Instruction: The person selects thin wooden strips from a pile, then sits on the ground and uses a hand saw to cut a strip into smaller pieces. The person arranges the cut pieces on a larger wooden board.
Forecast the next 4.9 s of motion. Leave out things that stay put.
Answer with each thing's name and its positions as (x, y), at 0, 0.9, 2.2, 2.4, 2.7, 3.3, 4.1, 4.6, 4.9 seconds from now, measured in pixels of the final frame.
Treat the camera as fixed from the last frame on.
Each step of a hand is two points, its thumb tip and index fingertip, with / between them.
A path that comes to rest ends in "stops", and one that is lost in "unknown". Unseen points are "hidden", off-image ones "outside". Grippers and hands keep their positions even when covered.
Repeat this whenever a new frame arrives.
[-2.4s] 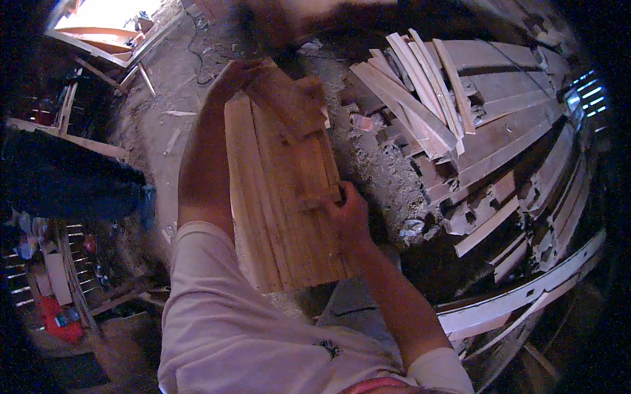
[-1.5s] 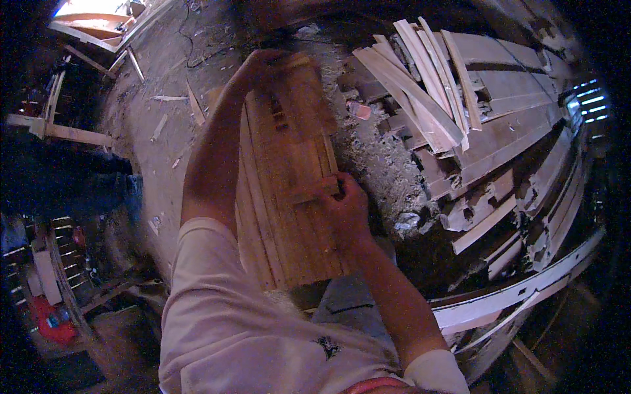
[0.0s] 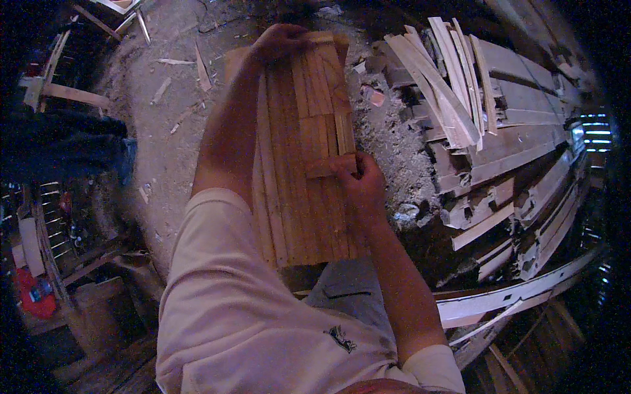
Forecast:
small wooden panel with cross strip: (319, 77) (289, 71) (314, 70) (315, 68) (320, 72) (315, 75) stops
left hand: (306, 44)/(301, 33) (286, 100)/(267, 93) (317, 111)/(312, 85) (312, 113)/(306, 92) (318, 119)/(312, 98) (313, 117)/(307, 99) (314, 117)/(308, 98) stops
right hand: (333, 166)/(349, 155) (331, 157)/(345, 149) (325, 157)/(340, 150) (324, 157)/(341, 153) (325, 159)/(343, 152) (328, 162)/(342, 154) (330, 161)/(346, 154) (334, 159)/(350, 150) (335, 158)/(350, 150)

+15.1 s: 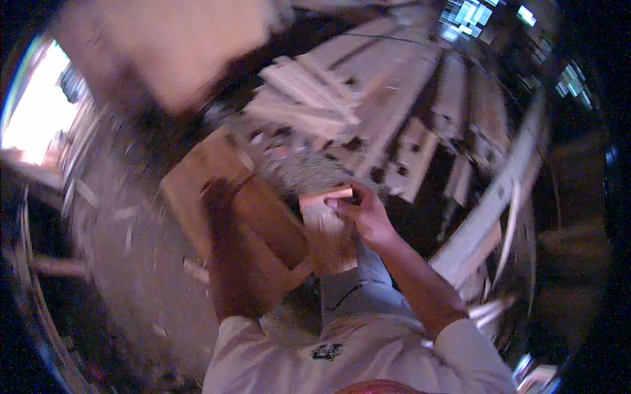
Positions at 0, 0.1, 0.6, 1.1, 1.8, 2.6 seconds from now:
small wooden panel with cross strip: (225, 160) (226, 159) (218, 155) (359, 196) (489, 333) (448, 349)
small wooden panel with cross strip: (329, 230) (388, 245) (477, 334) (444, 351) (486, 367) (486, 367)
left hand: (238, 188)/(231, 184) (231, 190)/(226, 187) (216, 164)/(209, 157) (353, 208)/(345, 197) (467, 355)/(479, 340) (427, 304)/(408, 304)
right hand: (331, 201)/(332, 194) (391, 221)/(392, 211) (490, 351)/(488, 347) (444, 367)/(438, 367) (476, 348)/(473, 344) (452, 351)/(449, 350)

